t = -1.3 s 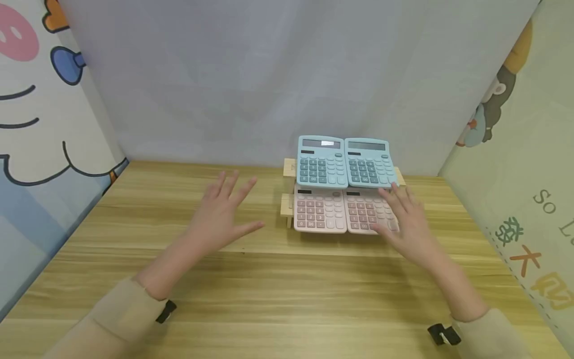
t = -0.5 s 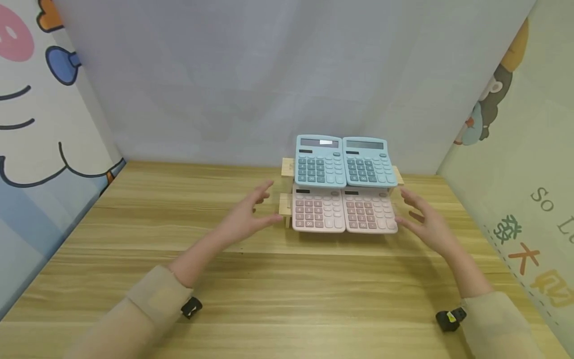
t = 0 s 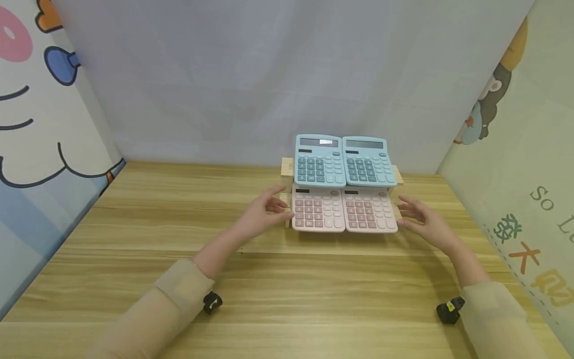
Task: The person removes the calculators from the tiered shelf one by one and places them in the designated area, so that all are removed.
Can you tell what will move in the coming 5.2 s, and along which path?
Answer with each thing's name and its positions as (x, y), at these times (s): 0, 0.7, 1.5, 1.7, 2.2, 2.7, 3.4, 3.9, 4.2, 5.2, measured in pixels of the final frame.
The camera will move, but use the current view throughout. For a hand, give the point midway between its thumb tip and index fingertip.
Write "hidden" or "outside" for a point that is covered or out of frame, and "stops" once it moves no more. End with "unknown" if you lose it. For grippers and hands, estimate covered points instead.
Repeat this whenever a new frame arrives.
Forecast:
light blue calculator: (319, 160) (319, 160) (319, 161) (317, 161) (313, 162) (311, 164) (305, 170) (292, 167) (279, 161) (239, 159)
left hand: (287, 198) (292, 180) (294, 175) (292, 177) (287, 176) (285, 179) (279, 181) (265, 180) (253, 176) (219, 174)

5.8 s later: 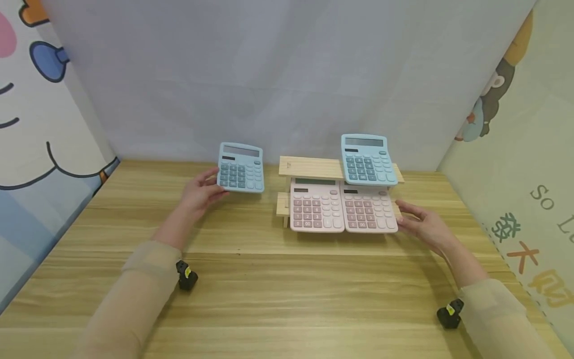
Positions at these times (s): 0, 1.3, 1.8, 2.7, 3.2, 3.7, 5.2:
left hand: (221, 179) (223, 184) (223, 188) (224, 179) (235, 175) (255, 170) (327, 176)

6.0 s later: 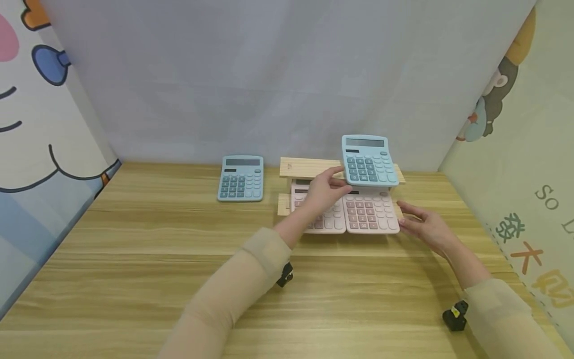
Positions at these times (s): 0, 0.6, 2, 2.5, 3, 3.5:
light blue calculator: (369, 161) (368, 161) (364, 165) (361, 168) (355, 170) (346, 170)
left hand: (342, 176) (344, 175) (337, 178) (335, 179) (330, 182) (322, 182)

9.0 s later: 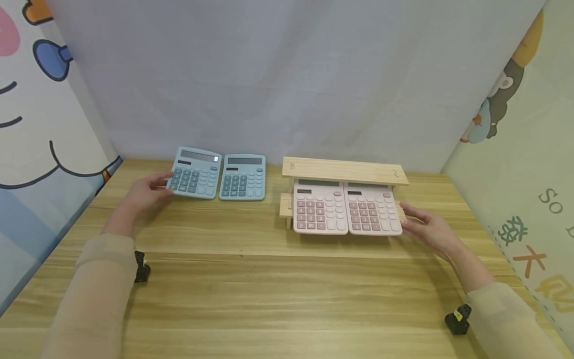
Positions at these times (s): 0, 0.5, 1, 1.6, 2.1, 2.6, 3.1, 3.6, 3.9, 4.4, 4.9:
left hand: (178, 181) (177, 184) (178, 186) (180, 181) (196, 176) (219, 177) (244, 187) (268, 197) (276, 204) (286, 213) (290, 211)

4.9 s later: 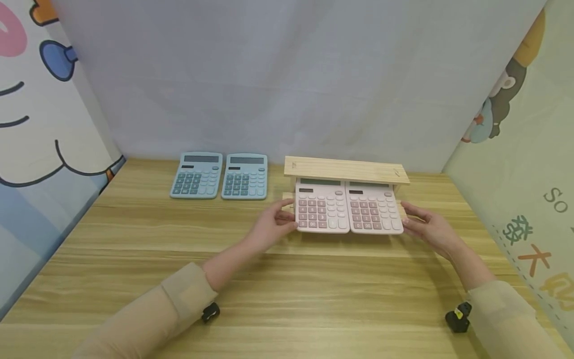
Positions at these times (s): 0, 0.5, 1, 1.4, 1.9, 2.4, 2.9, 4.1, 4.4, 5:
pink calculator: (322, 205) (322, 205) (321, 208) (320, 210) (316, 214) (302, 212) (286, 211) (242, 206) stops
left hand: (292, 210) (294, 213) (292, 217) (292, 219) (288, 222) (275, 221) (259, 220) (218, 213) stops

